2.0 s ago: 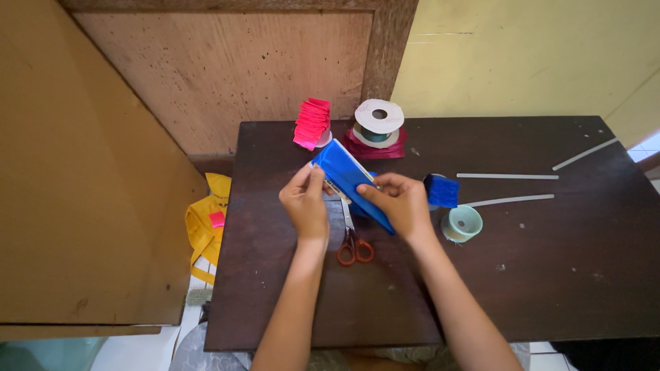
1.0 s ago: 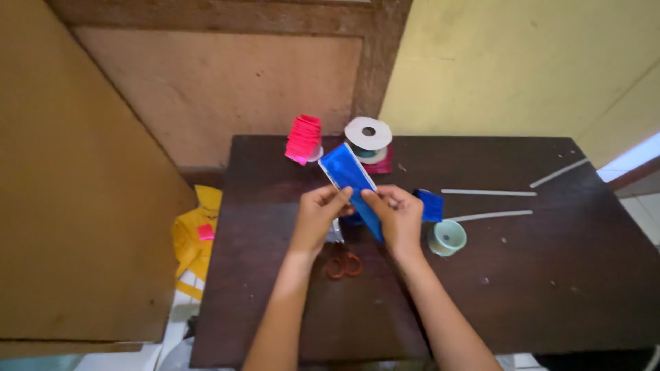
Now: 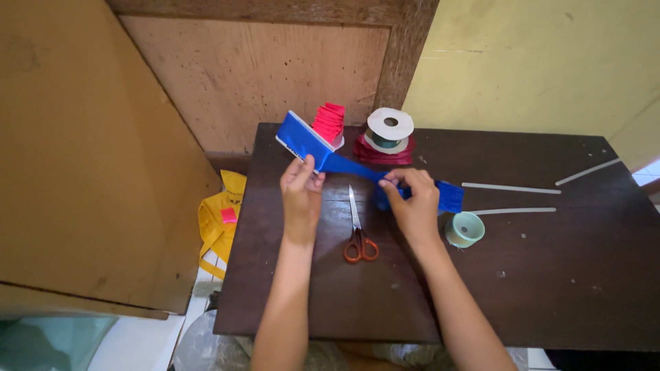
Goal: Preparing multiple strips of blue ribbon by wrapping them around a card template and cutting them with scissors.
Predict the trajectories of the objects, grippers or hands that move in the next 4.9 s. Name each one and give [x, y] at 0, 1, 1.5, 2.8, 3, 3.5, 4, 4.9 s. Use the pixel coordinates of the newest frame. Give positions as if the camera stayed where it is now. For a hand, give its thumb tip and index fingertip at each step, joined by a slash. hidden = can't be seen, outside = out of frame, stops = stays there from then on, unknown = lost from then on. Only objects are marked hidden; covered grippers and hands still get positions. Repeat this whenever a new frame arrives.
white card wrapped in blue ribbon: [304, 142] [297, 145] [301, 146] [362, 189] [361, 188] [376, 196] [390, 206] [387, 209]
orange-handled scissors: [358, 230] [377, 239] [399, 178] [444, 209] [449, 211] [439, 213] [455, 216] [451, 225]
left hand: [310, 152]/[314, 159] [304, 155]/[306, 160] [307, 157]/[308, 165] [361, 193]/[354, 202] [361, 193]/[355, 200] [369, 203]/[357, 210] [378, 212]/[366, 216] [376, 213]/[368, 216]
right hand: [381, 183]/[387, 179] [374, 236]/[364, 236] [412, 205]/[391, 160] [502, 230]/[413, 188] [510, 232]/[417, 191] [500, 228]/[407, 181] [512, 230]/[419, 183] [471, 255]/[415, 197]

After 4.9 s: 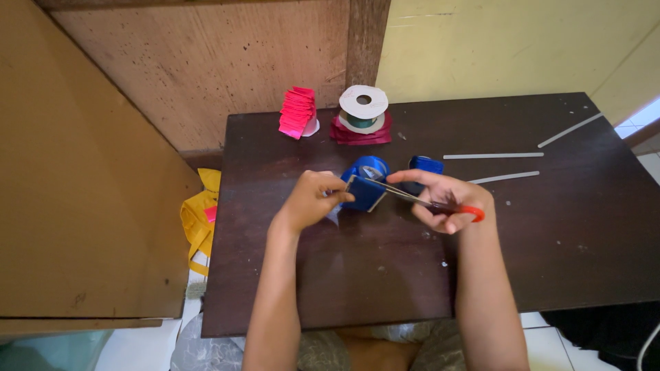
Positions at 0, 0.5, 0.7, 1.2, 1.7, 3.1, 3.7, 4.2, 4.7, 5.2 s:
white card wrapped in blue ribbon: [364, 193] [370, 194] [369, 193] [370, 193] [373, 196] [374, 198] [375, 197] [377, 200] [376, 199] [350, 160]
orange-handled scissors: [428, 203] [431, 201] [428, 202] [430, 201] [430, 203] [421, 202] [416, 201] [416, 202] [412, 199] [427, 153]
left hand: [354, 198]/[345, 202] [360, 200]/[350, 204] [357, 197]/[350, 201] [357, 198]/[350, 202] [360, 199]/[354, 201] [360, 204]/[355, 204] [360, 203]/[358, 204] [362, 205]/[358, 206] [361, 203]/[356, 205] [349, 175]/[337, 188]
right hand: [451, 231]/[390, 177] [479, 221]/[390, 176] [468, 222]/[390, 176] [471, 221]/[391, 177] [474, 225]/[383, 183] [466, 227]/[376, 179] [444, 229]/[374, 177] [456, 227]/[374, 178] [437, 225]/[373, 176] [440, 170]/[410, 116]

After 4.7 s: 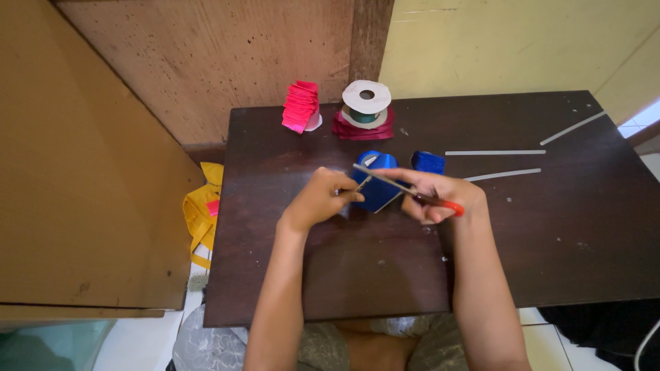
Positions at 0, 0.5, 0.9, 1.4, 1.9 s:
white card wrapped in blue ribbon: [378, 194] [353, 155] [355, 156] [317, 133] [368, 174]
orange-handled scissors: [415, 194] [430, 149] [404, 147] [416, 144] [395, 148]
blue ribbon roll with loose tail: [374, 165] [374, 165] [374, 165] [371, 169] [354, 206]
left hand: [363, 198]/[358, 199] [351, 170]/[340, 183] [342, 159]/[348, 159] [322, 145]/[320, 164] [337, 163]/[351, 159]
right hand: [439, 220]/[376, 171] [442, 165]/[413, 111] [377, 173]/[385, 126] [385, 161]/[398, 121] [377, 156]/[374, 135]

